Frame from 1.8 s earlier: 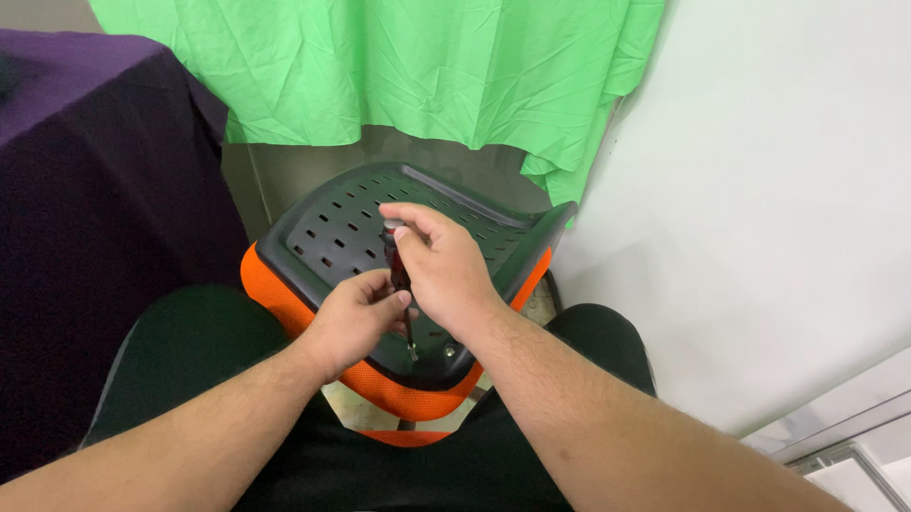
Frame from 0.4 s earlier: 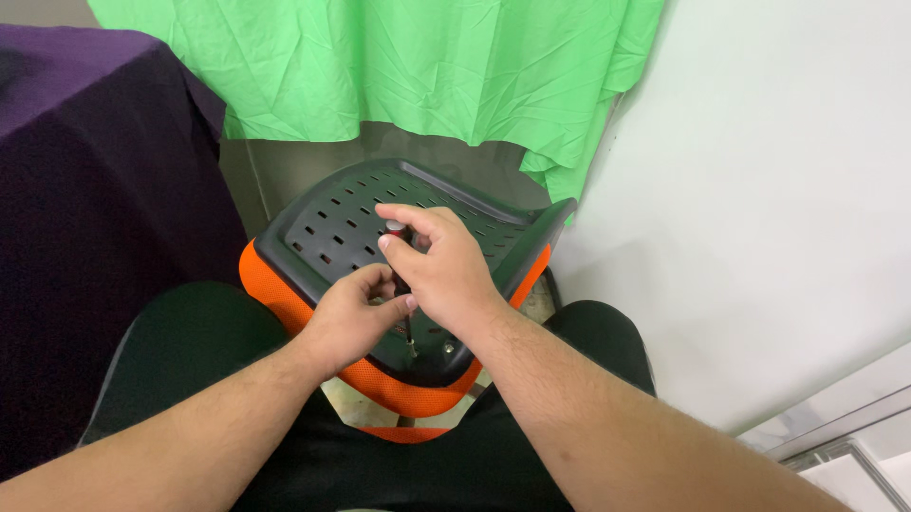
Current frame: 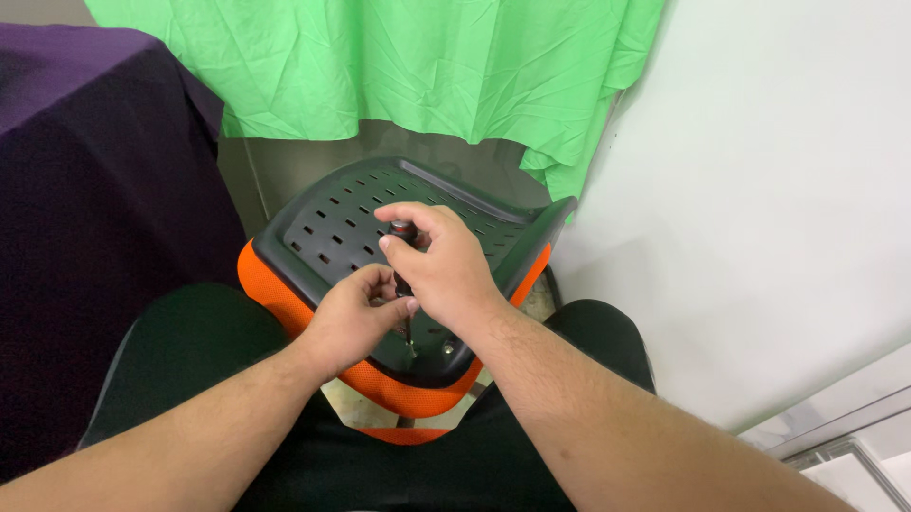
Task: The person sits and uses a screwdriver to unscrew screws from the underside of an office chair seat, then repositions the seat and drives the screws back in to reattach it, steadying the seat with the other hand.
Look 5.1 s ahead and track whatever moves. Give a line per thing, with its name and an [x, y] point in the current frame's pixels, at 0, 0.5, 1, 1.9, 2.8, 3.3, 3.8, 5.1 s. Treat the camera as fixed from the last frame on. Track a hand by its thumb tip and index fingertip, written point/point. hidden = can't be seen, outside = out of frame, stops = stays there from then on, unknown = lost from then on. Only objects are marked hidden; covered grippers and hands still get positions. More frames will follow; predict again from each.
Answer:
left hand: [414, 303]/[409, 293] [404, 354]/[406, 344] [410, 354]/[402, 343] [406, 356]/[395, 350] [407, 286]/[408, 273] [413, 284]/[423, 275] [411, 294]/[407, 286] [407, 350]/[402, 345]
right hand: [383, 236]/[375, 206] [383, 247]/[374, 214] [380, 244]/[376, 209] [383, 230]/[375, 204] [399, 233]/[389, 218] [401, 231]/[391, 211] [389, 234]/[378, 210] [393, 249]/[381, 205]

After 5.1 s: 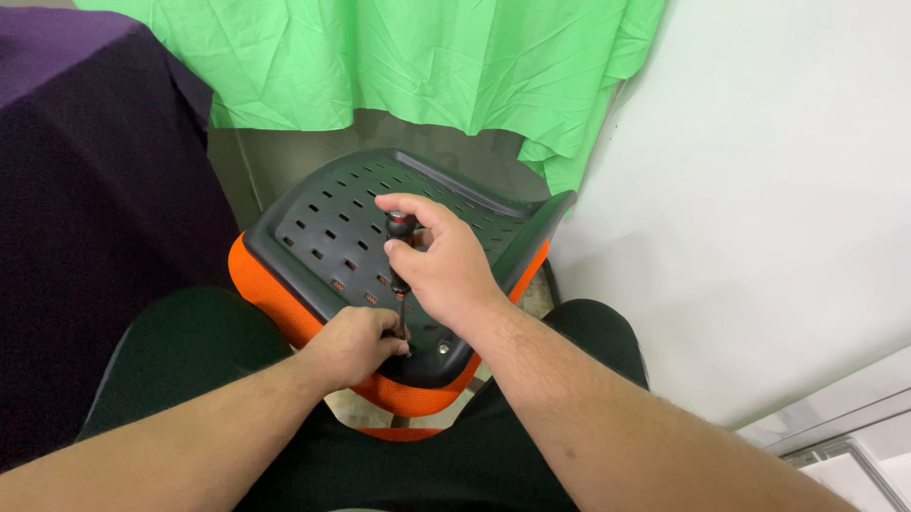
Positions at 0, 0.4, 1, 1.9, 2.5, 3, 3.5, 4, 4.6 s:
black and red screwdriver: [400, 276] [393, 271] [391, 273] [429, 264] [427, 272] [407, 279] [389, 261] [448, 236] [471, 231]
small metal screw: [407, 351] [404, 350] [401, 339] [397, 325] hidden hidden hidden [437, 260] [458, 278]
black perforated plastic chair shell: [374, 240] [374, 240] [374, 240] [374, 240] [344, 235] [369, 238] [412, 218] [360, 227] [349, 236]
swivel chair with orange seat: [401, 398] [401, 398] [401, 398] [401, 398] [370, 392] [382, 393] [414, 345] [432, 321] [449, 314]
left hand: [404, 349]/[399, 344] [407, 342]/[393, 340] [407, 347]/[396, 347] [398, 331]/[400, 321] [435, 339]/[422, 312] [405, 344]/[403, 317] [389, 309]/[382, 293] [418, 310]/[436, 274] [432, 327]/[452, 289]
right hand: [389, 247]/[378, 203] [392, 244]/[375, 196] [386, 255]/[376, 194] [423, 259]/[435, 225] [422, 274]/[432, 251] [403, 283]/[413, 261] [393, 264]/[397, 237] [454, 248]/[463, 219] [474, 250]/[484, 222]

